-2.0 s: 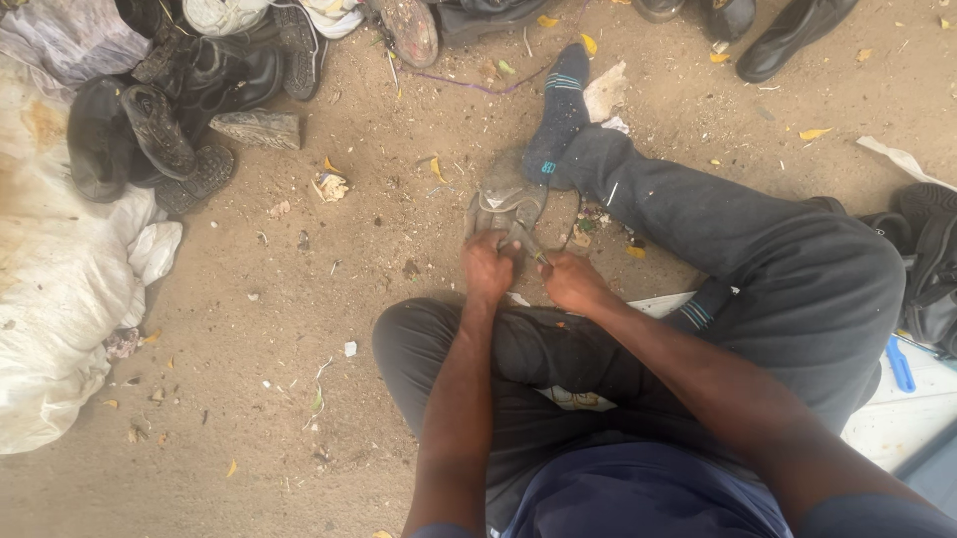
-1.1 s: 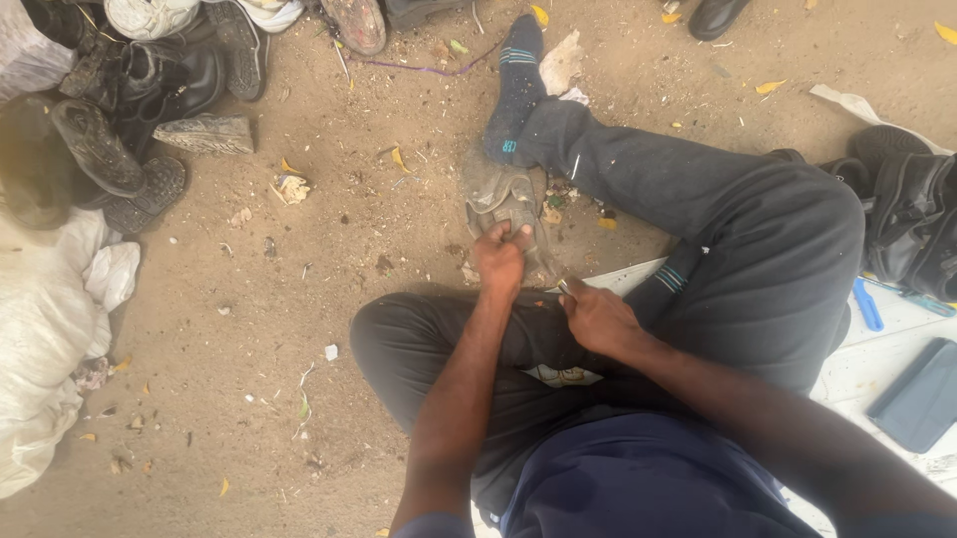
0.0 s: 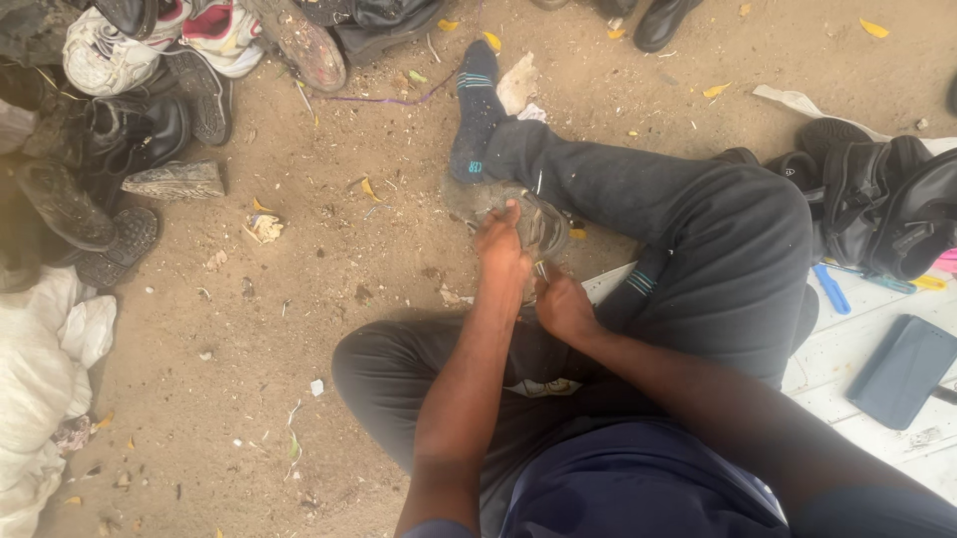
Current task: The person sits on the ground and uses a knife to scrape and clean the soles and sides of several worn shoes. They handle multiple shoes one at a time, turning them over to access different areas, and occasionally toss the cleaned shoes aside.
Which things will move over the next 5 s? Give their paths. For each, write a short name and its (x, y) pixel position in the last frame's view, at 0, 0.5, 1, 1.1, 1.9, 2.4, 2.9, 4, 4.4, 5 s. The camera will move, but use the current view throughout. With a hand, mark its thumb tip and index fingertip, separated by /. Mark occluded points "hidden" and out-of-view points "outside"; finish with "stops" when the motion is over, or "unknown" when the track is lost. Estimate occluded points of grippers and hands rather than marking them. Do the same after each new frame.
knife with yellow collar: (541, 271) (550, 273) (551, 279) (544, 268) (506, 235) (493, 228) (498, 240) (507, 266) (539, 244) (513, 226)
worn gray-brown shoe (upper): (516, 217) (523, 216) (529, 217) (529, 220) (456, 225) (442, 210) (450, 213) (446, 213) (463, 207) (471, 210)
left hand: (511, 201)/(511, 208) (540, 242)/(536, 220) (528, 240)/(525, 233) (527, 235)/(524, 230) (476, 210)/(470, 217) (450, 203)/(450, 208) (438, 202)/(438, 206) (481, 226)/(458, 241) (499, 211)/(491, 231) (488, 212)/(493, 237)
right hand: (540, 285)/(547, 275) (542, 276)/(545, 272) (545, 286)/(548, 283) (536, 279)/(541, 280) (508, 249)/(511, 239) (496, 239)/(501, 224) (497, 247)/(505, 241) (519, 285)/(527, 284) (546, 257)/(553, 248) (516, 233)/(519, 219)

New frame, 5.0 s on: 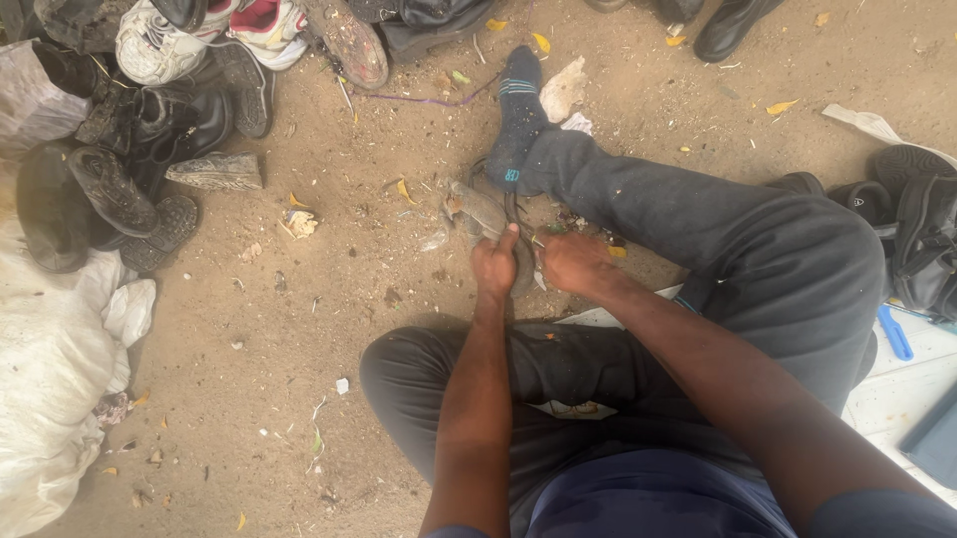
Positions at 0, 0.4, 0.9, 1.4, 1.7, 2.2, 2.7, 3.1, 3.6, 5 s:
knife with yellow collar: (537, 244) (552, 263) (554, 286) (550, 293) (559, 306) (553, 318) (543, 303) (535, 313) (545, 282) (497, 245)
worn gray-brown shoe (upper): (493, 221) (489, 222) (485, 223) (488, 229) (497, 227) (497, 236) (498, 237) (470, 254) (452, 254) (458, 253)
left hand: (512, 225)/(515, 251) (505, 227)/(507, 248) (499, 227)/(496, 243) (499, 231)/(498, 233) (497, 230)/(500, 229) (480, 238)/(496, 220) (478, 243)/(500, 224) (455, 264)/(452, 270) (477, 232)/(463, 232) (467, 230)/(460, 242)
right hand: (540, 253)/(544, 236) (565, 282)/(566, 258) (565, 304)/(572, 294) (554, 312)/(562, 298) (564, 334)/(575, 305) (551, 341)/(561, 325) (534, 322)/(543, 318) (543, 336)/(545, 305) (553, 311)/(553, 279) (520, 270)/(509, 243)

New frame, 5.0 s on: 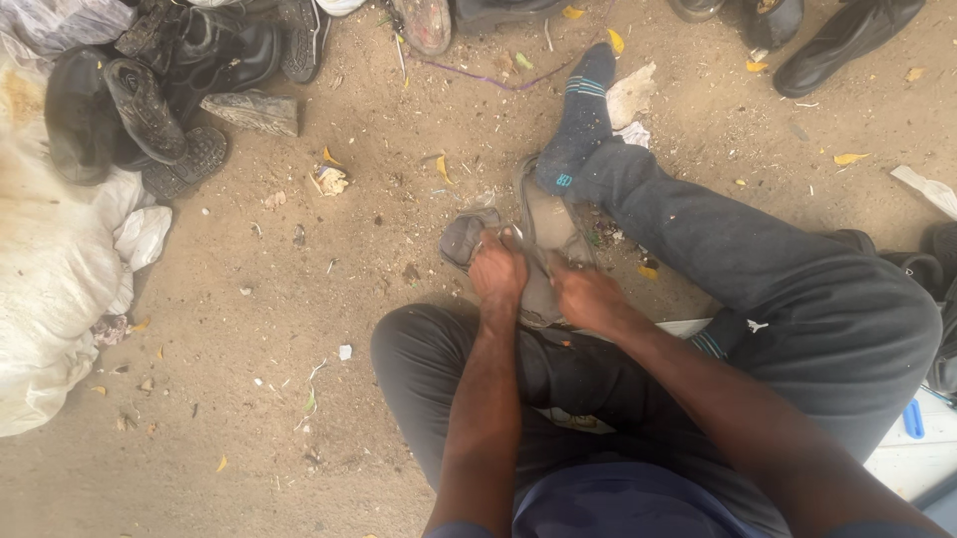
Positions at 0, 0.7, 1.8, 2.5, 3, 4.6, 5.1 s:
knife with yellow collar: (534, 253) (558, 271) (606, 288) (584, 276) (561, 279) (592, 278) (580, 258)
worn gray-brown shoe (upper): (490, 251) (487, 275) (495, 316) (463, 222) (499, 177) hidden hidden
left hand: (505, 231)/(494, 240) (519, 265)/(505, 268) (548, 320)/(538, 322) (413, 187)/(416, 194) (507, 228)/(502, 229) unknown
right hand: (553, 282)/(546, 252) (575, 287)/(558, 257) (643, 319)/(623, 290) (600, 296)/(599, 282) (584, 300)/(578, 275) (594, 293)/(587, 275) (600, 288)/(598, 264)

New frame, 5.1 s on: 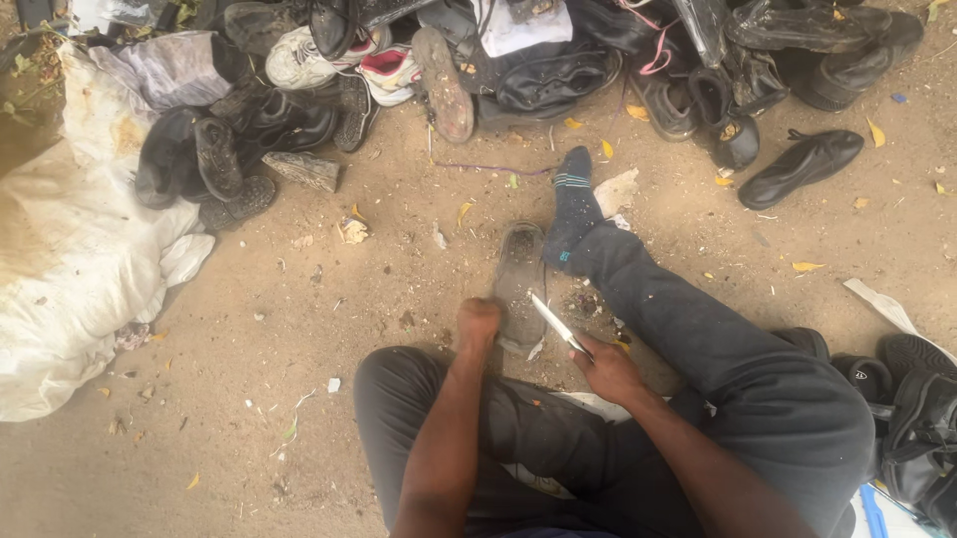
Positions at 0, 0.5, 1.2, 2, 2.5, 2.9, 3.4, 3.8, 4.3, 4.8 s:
knife with yellow collar: (558, 324) (578, 318) (603, 227) (698, 57) (552, 104) (658, 103) (613, 84) (556, 80) (857, 14) (856, 42)
detached gray shoe sole: (519, 284) (494, 255) hidden hidden hidden hidden hidden hidden hidden hidden
small scuffed black shoe: (755, 79) (755, 79) (755, 79) (734, 49) (521, 162) (486, 190) (493, 194) stops
black strap shoe: (724, 120) (724, 120) (724, 120) (724, 120) (724, 120) (672, 135) (553, 143) (437, 175) (433, 145) (433, 145)
gray-brown lace-up sneaker: (665, 102) (665, 102) (665, 102) (665, 102) (665, 102) (665, 102) (665, 102) (639, 83) (481, 208) (498, 212)
black shoe with muddy sole: hidden hidden hidden hidden hidden hidden hidden hidden (554, 73) (571, 120)
large dusty black leather shoe: (808, 30) (808, 30) (808, 30) (808, 30) (808, 30) (808, 30) (808, 30) (808, 30) (808, 30) (769, 31)
black sneaker with dark tread: (852, 67) (852, 67) (852, 67) (852, 67) (852, 67) (852, 67) (852, 67) (852, 67) (852, 67) (834, 55)
left hand: (493, 299)/(489, 306) (480, 281)/(464, 261) (432, 224)/(418, 208) (520, 268)/(506, 245) (467, 212)/(460, 211) (491, 227)/(479, 208) (452, 202)/(446, 198) (425, 203)/(422, 209) (440, 195)/(428, 198) (462, 197)/(464, 199)
right hand: (573, 353)/(574, 332) (589, 344)/(592, 321) (594, 266)/(614, 270) (716, 88)/(742, 81) (540, 154)/(545, 151) (666, 132)/(690, 124) (606, 124)/(619, 124) (576, 108)/(588, 103) (824, 16)/(844, 22) (787, 47)/(798, 60)

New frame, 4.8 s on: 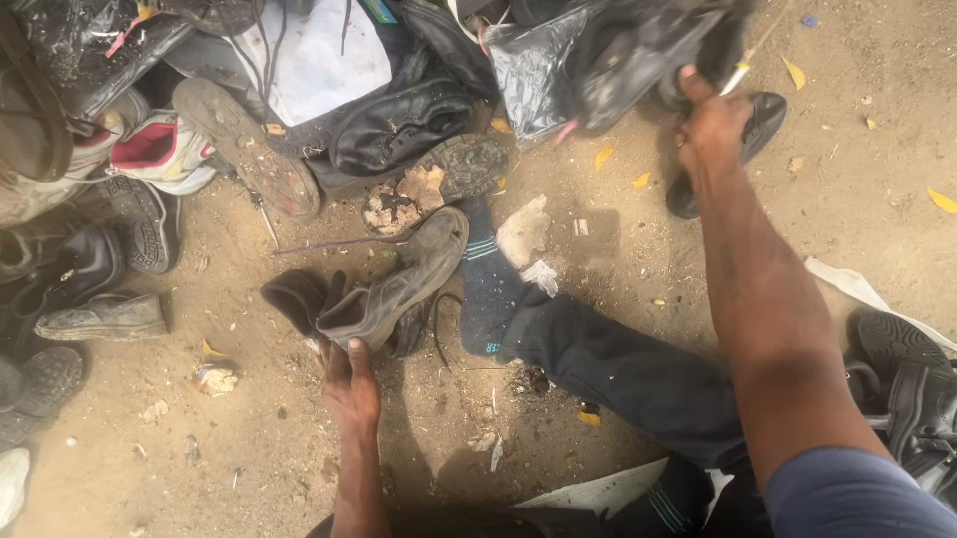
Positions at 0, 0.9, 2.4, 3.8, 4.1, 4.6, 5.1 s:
knife with yellow collar: (746, 63) (666, 41) (638, 60) (525, 500) (538, 492) (518, 482) (350, 356)
gray-brown lace-up sneaker: (392, 287) (413, 301) stops
large dusty black leather shoe: (650, 57) (333, 258) (330, 268) (361, 297) stops
black sneaker with dark tread: (689, 48) (670, 36) (821, 282) stops
black flat lace-up shoe: (736, 146) (736, 146) (733, 107) (265, 499) (254, 500) (295, 504) (265, 450)
creased black leather shoe: hidden hidden (643, 81) (338, 218) stops
left hand: (351, 342)/(352, 327) (342, 326)/(301, 319) (337, 342)/(295, 332) (256, 533)/(246, 532) outside (377, 484)/(338, 475) (323, 411)/(277, 382)
right hand: (675, 75)/(686, 83) (647, 88)/(669, 68) (656, 100)/(676, 89) (532, 530)/(534, 513) (541, 527)/(548, 511) (535, 515)/(531, 500) (349, 366)/(366, 359)

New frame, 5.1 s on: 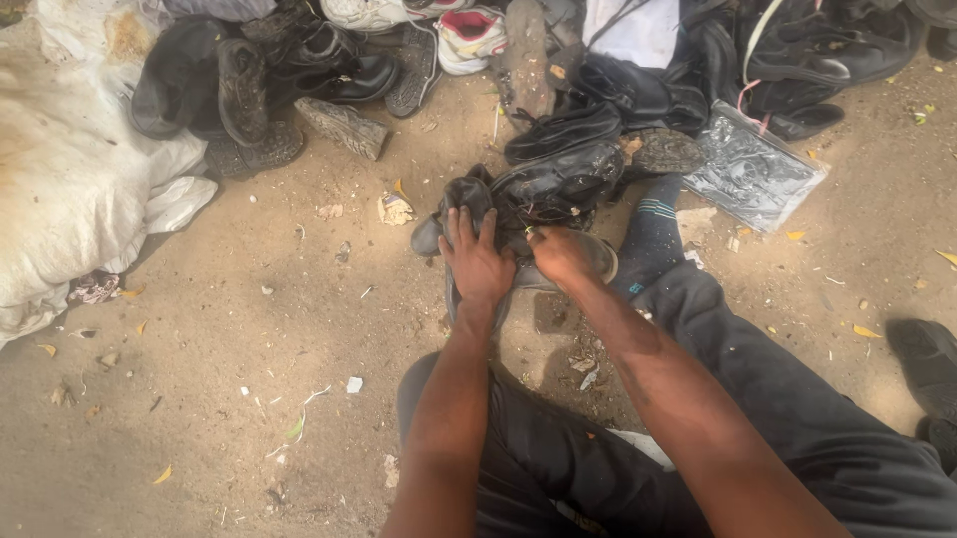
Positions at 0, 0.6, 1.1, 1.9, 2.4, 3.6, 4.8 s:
knife with yellow collar: (532, 233) (825, 178) (609, 313) (678, 397) (649, 400) (611, 398) (601, 367)
black flat lace-up shoe: (473, 247) (474, 242) (472, 283) (554, 326) (582, 329) (606, 320) (608, 321)
left hand: (509, 252)/(492, 212) (508, 249)/(494, 209) (493, 264)/(421, 262) (517, 333)/(508, 330) (571, 347)/(567, 341) (593, 344)/(590, 335) (590, 346)/(592, 339)
right hand: (532, 238)/(537, 245) (796, 268)/(762, 279) (639, 364)/(641, 349) (688, 432)/(693, 417) (666, 446)/(677, 432) (623, 443)/(629, 425) (604, 392)/(596, 399)

